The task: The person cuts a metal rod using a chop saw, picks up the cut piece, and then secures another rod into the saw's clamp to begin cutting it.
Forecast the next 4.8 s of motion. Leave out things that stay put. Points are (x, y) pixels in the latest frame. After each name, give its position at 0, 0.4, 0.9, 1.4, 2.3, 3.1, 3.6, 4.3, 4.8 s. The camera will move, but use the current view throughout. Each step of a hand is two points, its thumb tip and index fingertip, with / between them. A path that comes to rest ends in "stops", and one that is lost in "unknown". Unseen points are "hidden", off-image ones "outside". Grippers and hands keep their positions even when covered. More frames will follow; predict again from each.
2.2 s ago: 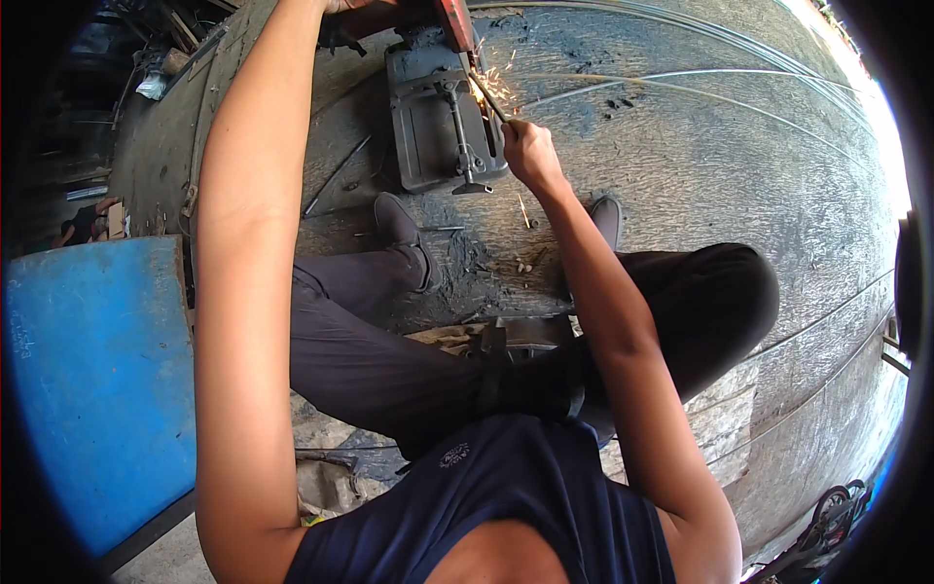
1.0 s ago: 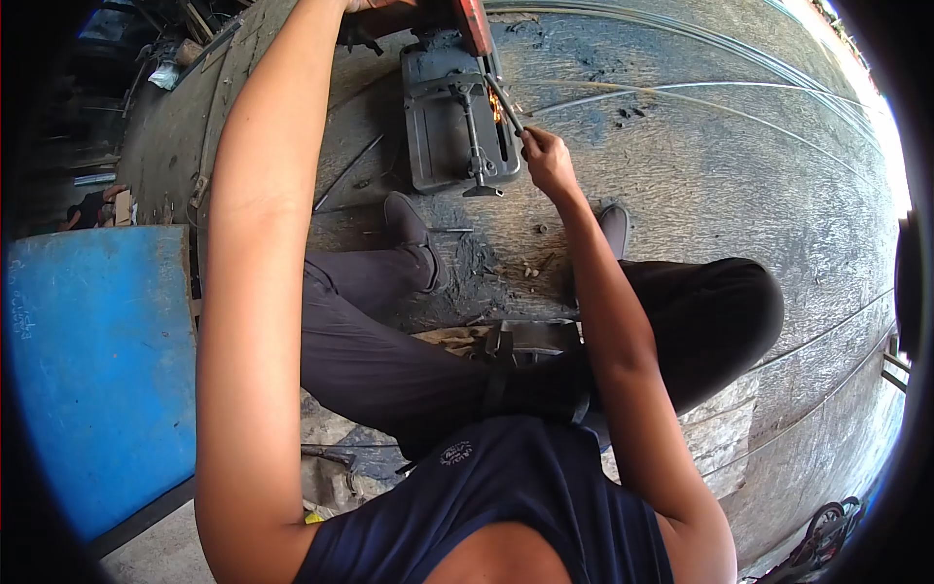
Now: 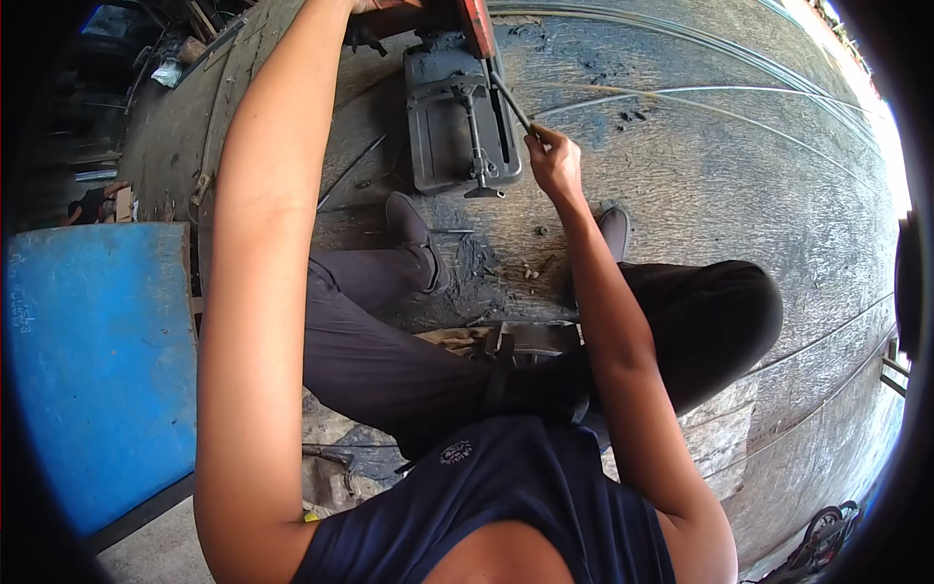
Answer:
short steel rod: (541, 142) (541, 140) (558, 145) (550, 140) (553, 141) (566, 136) (551, 136) (605, 107) (589, 113)
right hand: (531, 137)/(535, 128) (529, 135)/(532, 124) (555, 129)/(553, 121) (542, 133)/(546, 125) (543, 136)/(541, 117) (569, 125)/(564, 111) (550, 129)/(545, 118) (608, 99)/(603, 93) (580, 118)/(594, 107)

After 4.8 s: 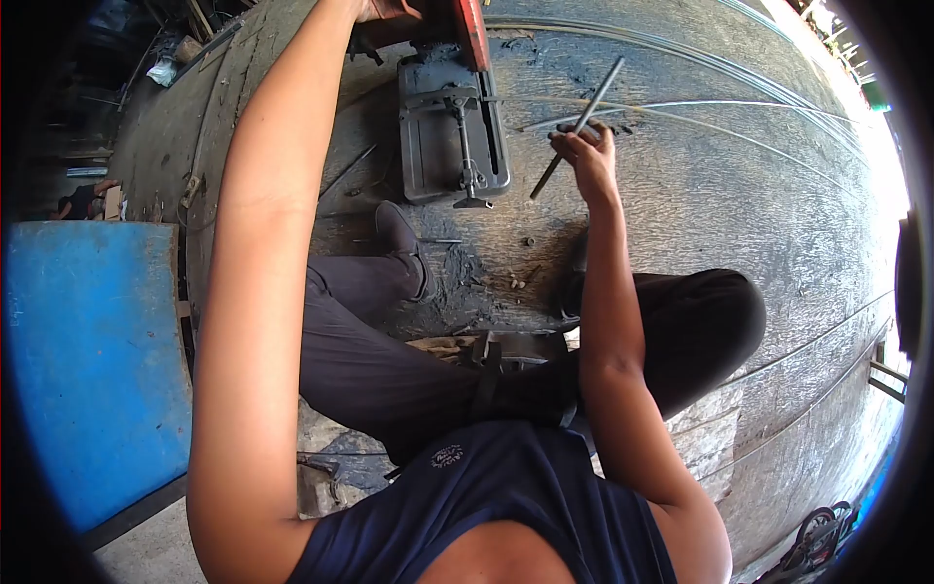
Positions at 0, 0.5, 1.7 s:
short steel rod: (578, 127) (551, 131) (541, 137)
right hand: (570, 132)/(583, 121) (551, 125)/(539, 122) (546, 122)/(527, 118)

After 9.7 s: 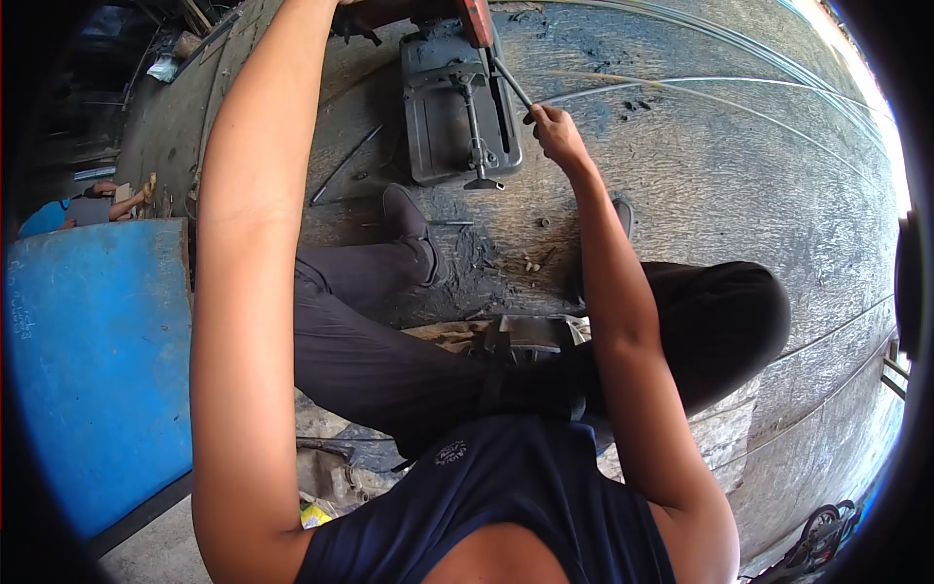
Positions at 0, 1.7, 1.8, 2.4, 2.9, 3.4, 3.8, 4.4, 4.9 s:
short steel rod: hidden (561, 128) (571, 118) (577, 88) (556, 47) (478, 24) outside (386, 29) (356, 49)

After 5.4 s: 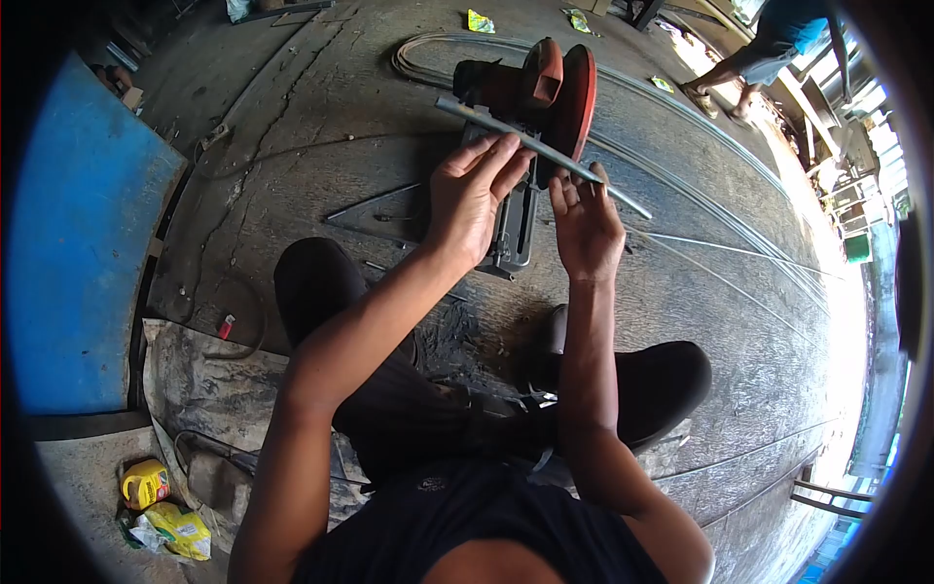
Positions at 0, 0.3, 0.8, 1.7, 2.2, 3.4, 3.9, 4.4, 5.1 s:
short steel rod: (547, 152) (543, 156) (571, 181) (522, 164) (496, 158) (398, 189) (407, 197) (424, 217) (393, 251)
left hand: (509, 142)/(518, 136) (501, 142)/(507, 141) (472, 157)/(479, 163) (453, 145)/(461, 145) (445, 144)/(453, 141) (380, 173)/(378, 173) (404, 189)/(400, 188) (365, 205)/(355, 200) (267, 196)/(255, 186)
right hand: (610, 189)/(593, 165) (601, 187)/(584, 163) (552, 181)/(546, 166) (546, 175)/(541, 153) (534, 174)/(525, 156) (433, 219)/(417, 225) (428, 225)/(430, 207) (434, 236)/(435, 223) (389, 251)/(388, 251)

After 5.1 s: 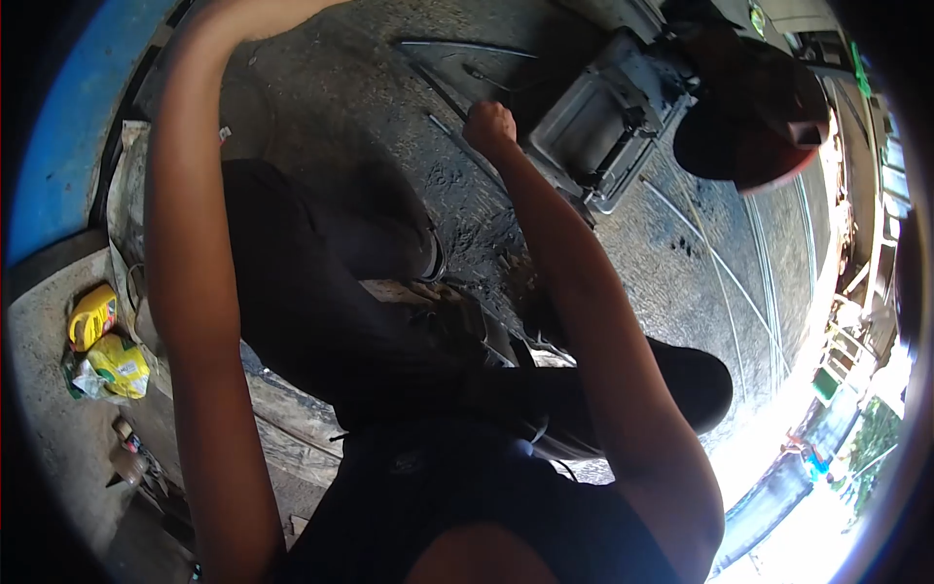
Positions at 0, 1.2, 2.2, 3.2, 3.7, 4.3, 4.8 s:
short steel rod: (479, 124) (426, 82) stops
right hand: (474, 122)/(472, 119) (432, 83)/(432, 80) (430, 86)/(435, 80) stops

